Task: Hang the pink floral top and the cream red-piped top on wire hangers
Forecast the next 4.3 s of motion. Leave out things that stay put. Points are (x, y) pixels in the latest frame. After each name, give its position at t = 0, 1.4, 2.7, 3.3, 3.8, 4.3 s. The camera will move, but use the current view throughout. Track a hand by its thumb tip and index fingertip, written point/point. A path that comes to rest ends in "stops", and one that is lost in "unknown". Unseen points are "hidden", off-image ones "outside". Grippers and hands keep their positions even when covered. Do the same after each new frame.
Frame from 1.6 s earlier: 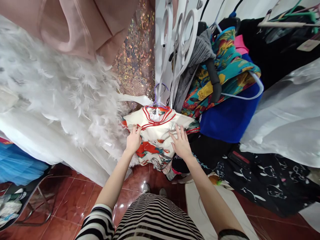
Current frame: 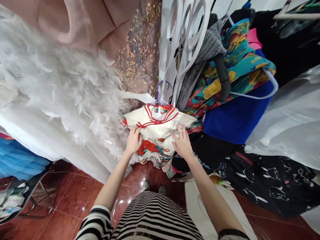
left hand: (138, 136)/(142, 129) (144, 140)/(144, 128) unknown

